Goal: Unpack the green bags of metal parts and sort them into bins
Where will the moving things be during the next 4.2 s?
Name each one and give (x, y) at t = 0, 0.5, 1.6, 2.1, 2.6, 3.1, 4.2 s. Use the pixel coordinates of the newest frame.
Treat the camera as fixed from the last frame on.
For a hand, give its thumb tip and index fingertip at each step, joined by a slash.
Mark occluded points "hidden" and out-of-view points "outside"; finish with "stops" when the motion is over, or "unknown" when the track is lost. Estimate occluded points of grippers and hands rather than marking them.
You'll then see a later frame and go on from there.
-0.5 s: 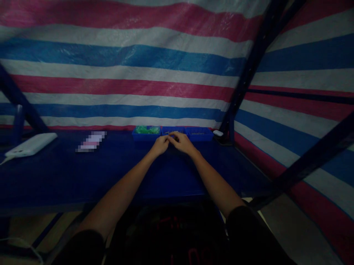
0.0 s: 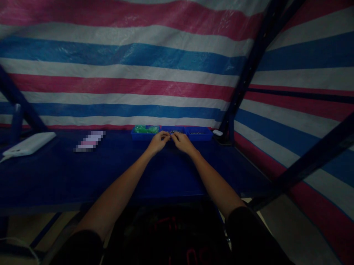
blue plastic bin: (173, 130) (173, 130) (177, 139) (178, 139) (176, 137) (179, 137) (184, 136)
small metal pin: (174, 132) (189, 111) hidden hidden hidden hidden hidden
left hand: (169, 136)/(170, 136) (164, 136)/(168, 133) (177, 139)/(172, 139) (172, 144)/(173, 141) (170, 142)/(173, 137) (172, 144)/(173, 140) (178, 143)/(183, 139)
right hand: (171, 136)/(171, 140) (187, 117)/(188, 113) (206, 138)/(209, 138) (213, 134)/(212, 132) (207, 133)/(206, 130) (205, 132)/(204, 131) (198, 136)/(199, 132)

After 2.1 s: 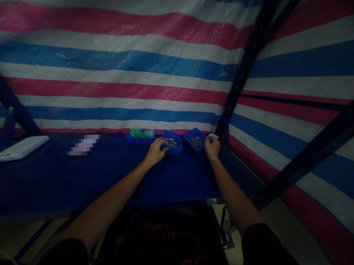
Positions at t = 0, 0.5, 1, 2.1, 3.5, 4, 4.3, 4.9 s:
blue plastic bin: (196, 141) (192, 141) (191, 141) (192, 140) (192, 139) (189, 135) (196, 133) (193, 136)
left hand: (168, 148)/(168, 145) (165, 146)/(168, 141) (167, 148)/(169, 144) (173, 147)/(178, 143) (168, 150)/(161, 137) (160, 150)/(158, 138) (159, 151)/(159, 136) (159, 154)/(160, 139)
right hand: (208, 137)/(207, 136) (202, 136)/(201, 134) (200, 136)/(199, 135) (193, 140)/(195, 136) (193, 148)/(202, 140) (192, 146)/(200, 138) (199, 142)/(207, 137) (197, 143)/(205, 137)

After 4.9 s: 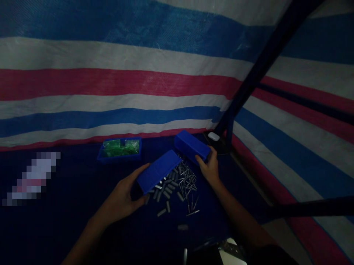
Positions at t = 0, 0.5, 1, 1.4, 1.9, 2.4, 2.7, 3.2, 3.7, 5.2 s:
blue plastic bin: (159, 172) (156, 161) (156, 161) (157, 161) (159, 157) (162, 134) (164, 139) (163, 145) stops
blue plastic bin: (192, 147) (191, 147) (191, 152) (191, 152) (197, 147) (201, 141) (197, 139) (195, 142) stops
left hand: (148, 193)/(148, 163) (147, 180)/(142, 157) (148, 179)/(142, 156) (146, 183)/(140, 158) (148, 179)/(141, 156) (154, 128)/(149, 125) (159, 131)/(154, 124) outside (168, 246)/(170, 241) (162, 192)/(158, 192)
right hand: (196, 156)/(207, 145) (196, 155)/(205, 145) (194, 159)/(204, 146) (193, 163)/(207, 147) (199, 156)/(211, 144) (209, 144)/(214, 138) (208, 137)/(207, 136) (210, 139)/(214, 135) (210, 145)/(211, 142) (190, 187)/(189, 168)

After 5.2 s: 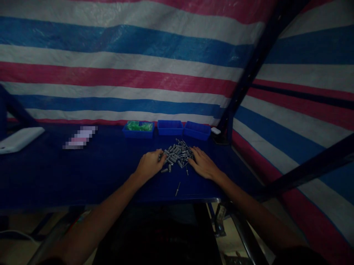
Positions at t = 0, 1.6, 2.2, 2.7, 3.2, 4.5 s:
blue plastic bin: (139, 130) hidden (137, 135) (159, 137) (165, 135) (140, 127)
right hand: (189, 158)/(190, 148) (164, 138)/(168, 134) (169, 140)/(173, 142) (168, 144)/(172, 133) (180, 147)/(173, 134) (167, 141)/(165, 141)

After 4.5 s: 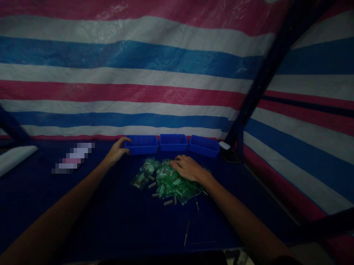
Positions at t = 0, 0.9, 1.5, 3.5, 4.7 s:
blue plastic bin: (141, 145) (141, 144) (136, 150) stops
left hand: (128, 151)/(131, 143) (161, 149)/(161, 144) (163, 157)/(161, 151) (157, 175)/(158, 165) (155, 168)/(157, 161)
right hand: (172, 165)/(169, 162) (183, 154)/(183, 144) (184, 158)/(183, 150) (191, 186)/(188, 180) (191, 158)/(189, 154)

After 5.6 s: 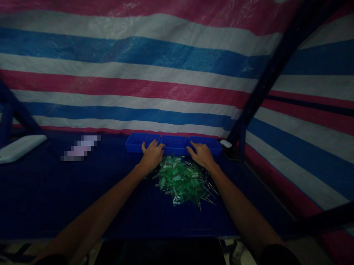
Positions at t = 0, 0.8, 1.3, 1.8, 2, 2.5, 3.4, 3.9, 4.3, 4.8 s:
small green bag of parts: hidden hidden hidden hidden hidden (169, 156) (153, 135) (140, 145) stops
small green bag of parts: hidden hidden hidden hidden hidden hidden (148, 167) (152, 163) (165, 150) (175, 149)
left hand: (162, 150)/(165, 147) (162, 148)/(161, 141) (152, 148)/(157, 142) (158, 148)/(161, 145) (175, 167)/(173, 159) (169, 156)/(172, 154) (152, 138)/(151, 135) (155, 168)/(153, 158) (164, 157)/(167, 146) (171, 152)/(170, 159)
right hand: (188, 147)/(190, 142) (190, 144)/(188, 143) (187, 148)/(185, 147) (186, 151)/(186, 141) (184, 151)/(184, 144) (174, 151)/(173, 150) (182, 154)/(176, 152) (179, 156)/(173, 155) (174, 155)/(173, 152) (180, 151)/(178, 150)

